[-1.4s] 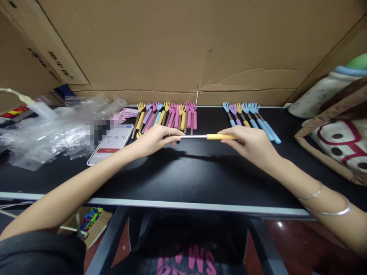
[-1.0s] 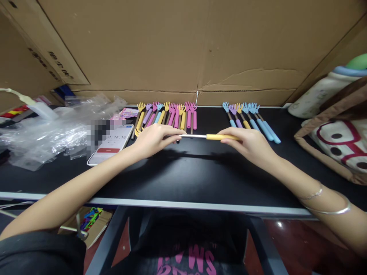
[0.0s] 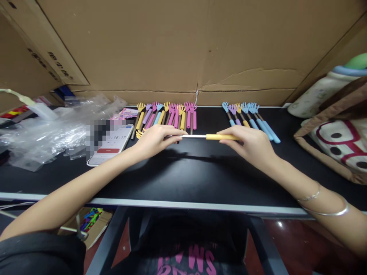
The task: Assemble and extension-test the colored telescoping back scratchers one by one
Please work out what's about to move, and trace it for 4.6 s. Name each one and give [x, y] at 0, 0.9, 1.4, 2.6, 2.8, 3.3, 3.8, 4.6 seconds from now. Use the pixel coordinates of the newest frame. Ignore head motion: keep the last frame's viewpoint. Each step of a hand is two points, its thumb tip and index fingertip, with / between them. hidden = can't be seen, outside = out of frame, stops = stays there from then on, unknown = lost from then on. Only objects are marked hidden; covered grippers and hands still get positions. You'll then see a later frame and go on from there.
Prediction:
right hand: [220, 140]/[218, 137] [219, 140]/[217, 139] [217, 141]/[215, 141] [225, 131]/[223, 138] [224, 132]/[222, 138] [224, 136]/[222, 135] [228, 132]/[224, 132] [227, 132]/[222, 138]

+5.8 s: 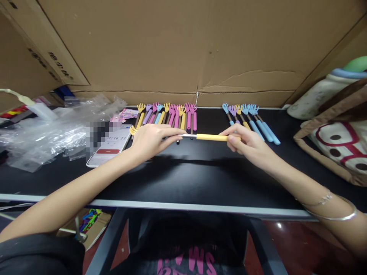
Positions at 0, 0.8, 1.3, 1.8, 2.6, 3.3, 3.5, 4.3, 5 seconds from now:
left hand: [182, 136]/[183, 133] [182, 137]/[183, 134] [178, 135]/[176, 133] [180, 136]/[176, 134] [182, 137]/[173, 138] [182, 138]/[173, 137] [179, 137]/[174, 135] [176, 134]/[167, 135] [179, 140]/[167, 139]
right hand: [225, 136]/[222, 138] [222, 135]/[221, 135] [224, 136]/[224, 135] [224, 136]/[229, 144] [223, 141]/[224, 139] [222, 137]/[222, 143] [226, 135]/[225, 140] [229, 138]/[228, 138] [226, 138]/[225, 151]

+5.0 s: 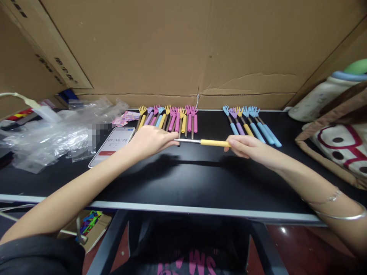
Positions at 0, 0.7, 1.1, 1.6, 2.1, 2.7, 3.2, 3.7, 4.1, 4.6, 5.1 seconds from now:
left hand: [180, 143]/[167, 141] [177, 144]/[170, 151] [180, 142]/[167, 144] [181, 144]/[165, 145] [181, 144]/[170, 147] [175, 137]/[168, 138] [177, 138]/[169, 139] [178, 140]/[170, 139] [180, 143]/[171, 142] [181, 144]/[170, 145] [181, 143]/[173, 148]
right hand: [226, 140]/[226, 153] [227, 142]/[226, 142] [225, 142]/[225, 148] [221, 145]/[221, 153] [224, 144]/[222, 144] [227, 140]/[226, 140] [225, 142]/[223, 143] [225, 143]/[224, 149] [223, 144]/[221, 155] [223, 144]/[221, 149] [225, 143]/[222, 145]

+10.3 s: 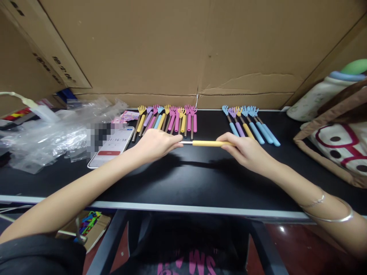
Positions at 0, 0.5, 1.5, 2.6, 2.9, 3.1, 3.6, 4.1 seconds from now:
yellow telescoping back scratcher: [186, 143] [187, 137] [188, 126] [189, 136] [191, 140] stops
left hand: [183, 143]/[170, 145] [185, 138]/[173, 139] [187, 127]/[180, 132] [186, 136]/[179, 135] [190, 139]/[179, 139] stops
right hand: [220, 144]/[218, 145] [219, 138]/[216, 138] [220, 121]/[219, 123] [220, 135]/[221, 139] [222, 140]/[227, 149] [222, 137]/[223, 146] [219, 141]/[217, 141] [219, 139]/[216, 141]

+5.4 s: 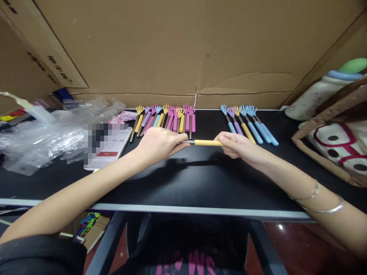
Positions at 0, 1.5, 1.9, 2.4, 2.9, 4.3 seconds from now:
left hand: [190, 143]/[178, 143] [182, 142]/[178, 143] [183, 139]/[178, 138] [187, 141]/[178, 142] [185, 144]/[180, 150] [185, 147]/[180, 149]
right hand: [216, 136]/[220, 144] [214, 144]/[213, 147] [216, 142]/[214, 145] [218, 134]/[216, 140] [216, 144]/[218, 143] [214, 146]/[210, 143]

